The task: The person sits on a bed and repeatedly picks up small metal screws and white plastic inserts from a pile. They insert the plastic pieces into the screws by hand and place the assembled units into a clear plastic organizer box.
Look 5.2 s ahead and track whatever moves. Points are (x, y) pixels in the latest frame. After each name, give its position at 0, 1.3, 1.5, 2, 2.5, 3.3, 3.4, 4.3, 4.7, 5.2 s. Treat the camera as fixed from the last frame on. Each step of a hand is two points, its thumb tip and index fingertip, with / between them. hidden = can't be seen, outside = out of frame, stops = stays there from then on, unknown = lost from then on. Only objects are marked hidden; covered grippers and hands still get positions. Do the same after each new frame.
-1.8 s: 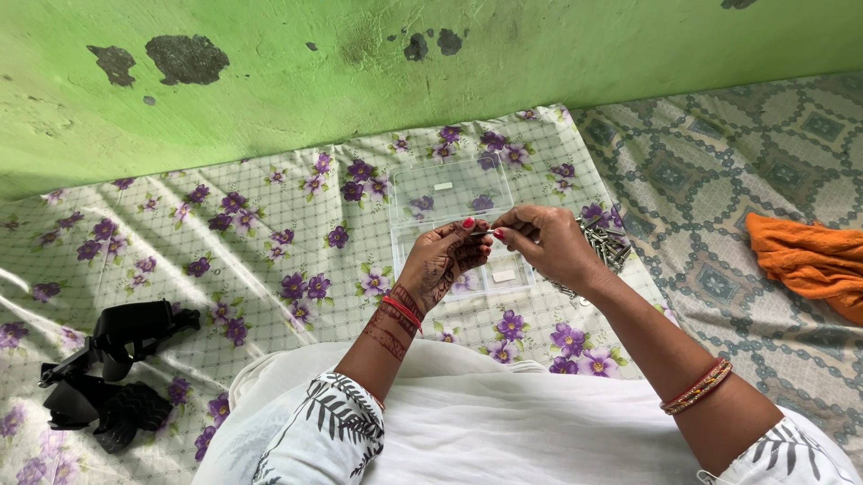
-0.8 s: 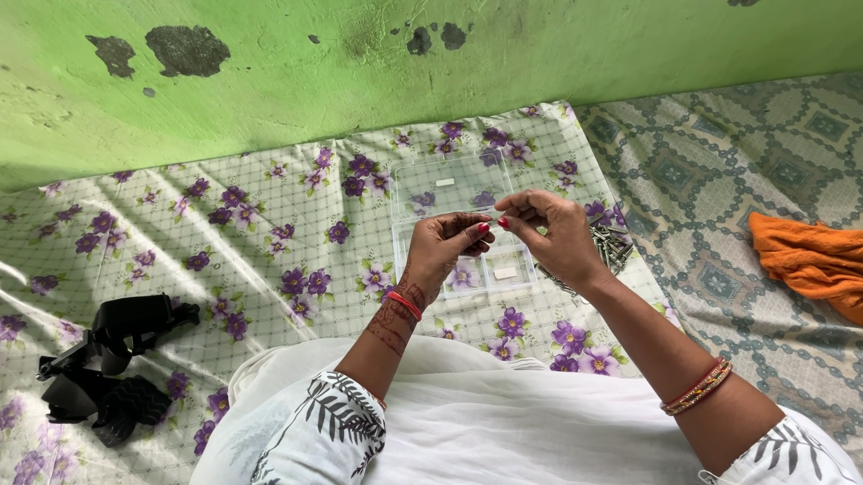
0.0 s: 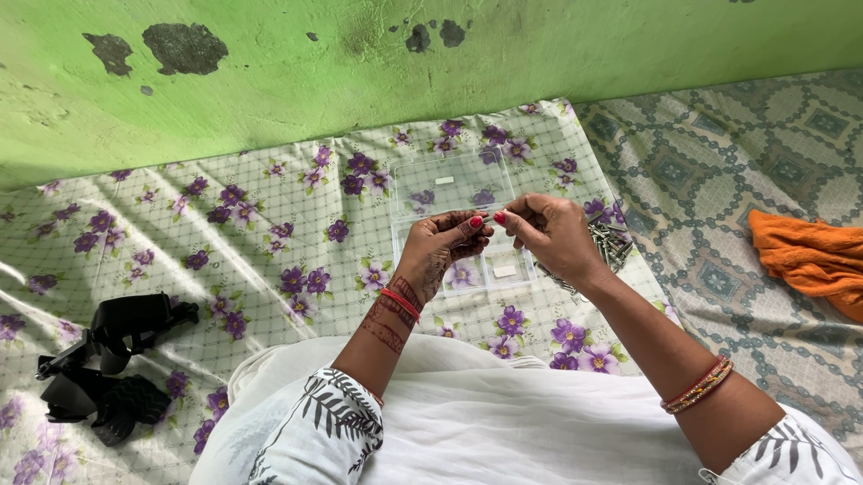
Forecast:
left hand: (472, 219)/(481, 217) (473, 221)/(479, 214) (473, 222)/(480, 214) (468, 216)/(477, 211) (470, 217)/(479, 212) (469, 217)/(480, 212) (468, 218)/(478, 212) (453, 239)/(463, 237) stops
right hand: (503, 219)/(505, 217) (505, 217)/(504, 204) (506, 218)/(502, 210) (505, 221)/(503, 209) (506, 220)/(504, 205) (502, 224)/(499, 215) (501, 226)/(498, 218) (520, 261)/(516, 264) (516, 264)/(512, 264) (568, 268)/(565, 239)

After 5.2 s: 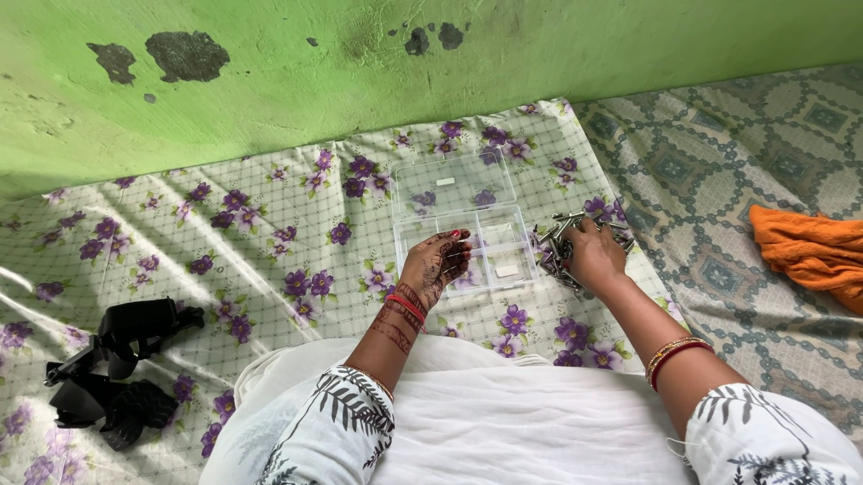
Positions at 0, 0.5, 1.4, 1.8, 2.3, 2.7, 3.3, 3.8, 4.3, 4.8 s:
small metal screw: hidden hidden hidden (571, 216) (501, 231) (494, 225) (491, 221) (500, 225) (501, 229) (494, 224)
left hand: (454, 236)/(466, 235) (461, 230)/(472, 231) (466, 224)/(481, 225) (465, 224)/(479, 226) (484, 234)/(493, 231) (471, 224)/(481, 220) (469, 222)/(481, 217) (478, 226)/(487, 220) (489, 234)/(496, 225) (479, 229)/(485, 217)
right hand: (566, 266)/(563, 237) (600, 254)/(581, 224) (594, 252)/(581, 235) (578, 219)/(582, 213) (507, 233)/(510, 220) (555, 330)/(555, 324) (559, 285)/(553, 293) (534, 221)/(524, 218) (511, 233)/(510, 220) (505, 228)/(503, 218)

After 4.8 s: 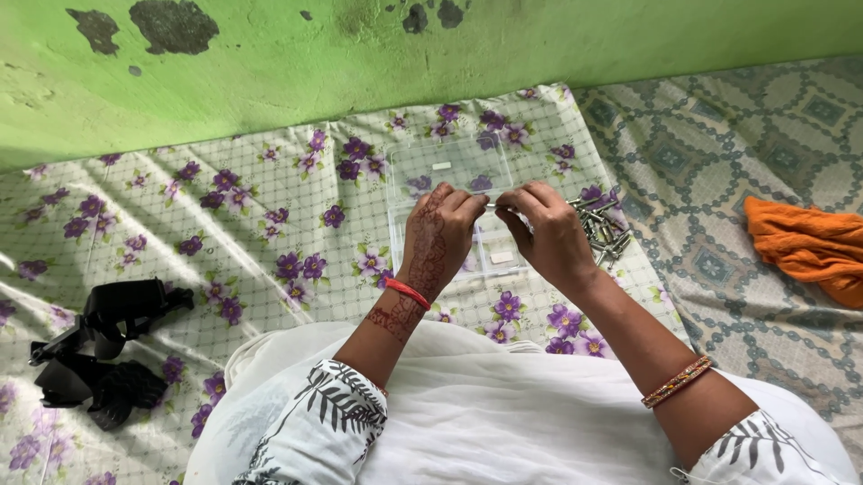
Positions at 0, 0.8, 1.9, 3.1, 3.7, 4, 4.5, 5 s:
small metal screw: (491, 206) (487, 194) (490, 166) (497, 174) (493, 171) (489, 171) (487, 172) (496, 169)
left hand: (475, 211)/(482, 199) (467, 206)/(477, 194) (468, 170)/(480, 159) (488, 180)/(491, 169) (474, 167)/(489, 164) (458, 154)/(484, 165) (461, 158)/(482, 164) (483, 181)/(485, 166)
right hand: (502, 211)/(501, 200) (495, 205)/(493, 196) (499, 171)/(497, 157) (505, 175)/(507, 165) (506, 174)/(512, 167) (505, 174)/(506, 165) stops

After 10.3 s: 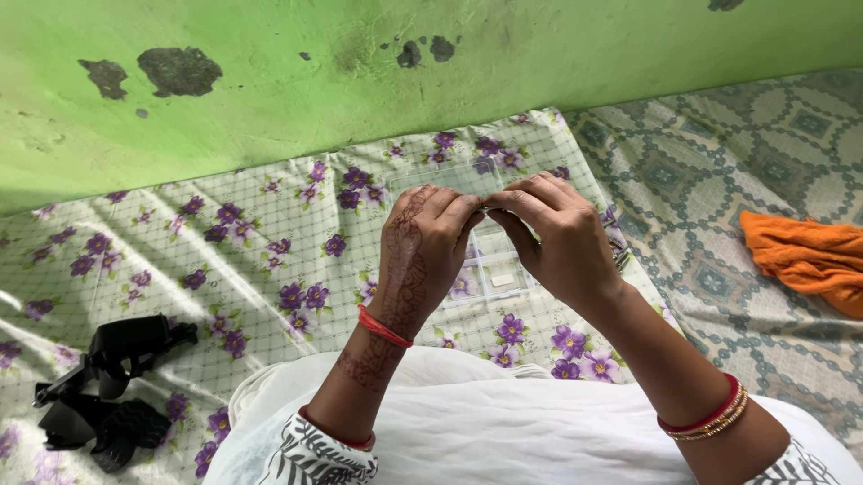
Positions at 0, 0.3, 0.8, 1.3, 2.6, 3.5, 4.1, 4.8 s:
left hand: (480, 213)/(474, 199) (475, 210)/(471, 198) (470, 211)/(472, 197) stops

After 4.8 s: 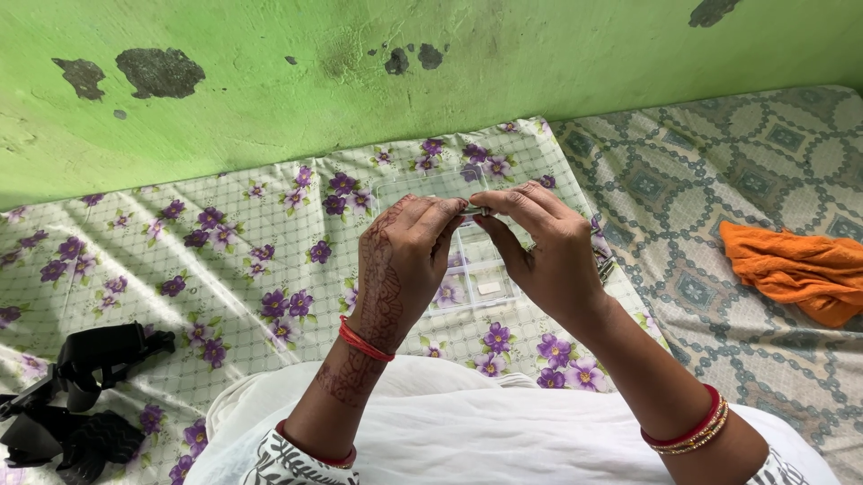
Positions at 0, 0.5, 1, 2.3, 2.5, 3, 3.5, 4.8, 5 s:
left hand: (456, 218)/(457, 202) (454, 217)/(458, 200) (457, 211)/(451, 198) (447, 211)/(459, 203) (411, 185)/(462, 203) (372, 177)/(462, 194) (370, 169)/(471, 189) (451, 213)/(460, 197) (461, 221)/(464, 206)
right hand: (476, 223)/(476, 196) (473, 224)/(474, 195) (481, 216)/(479, 194) (483, 215)/(481, 197) (487, 213)/(484, 198) (488, 208)/(488, 197) (496, 201)/(497, 193) (488, 212)/(487, 198) (491, 208)/(488, 196)

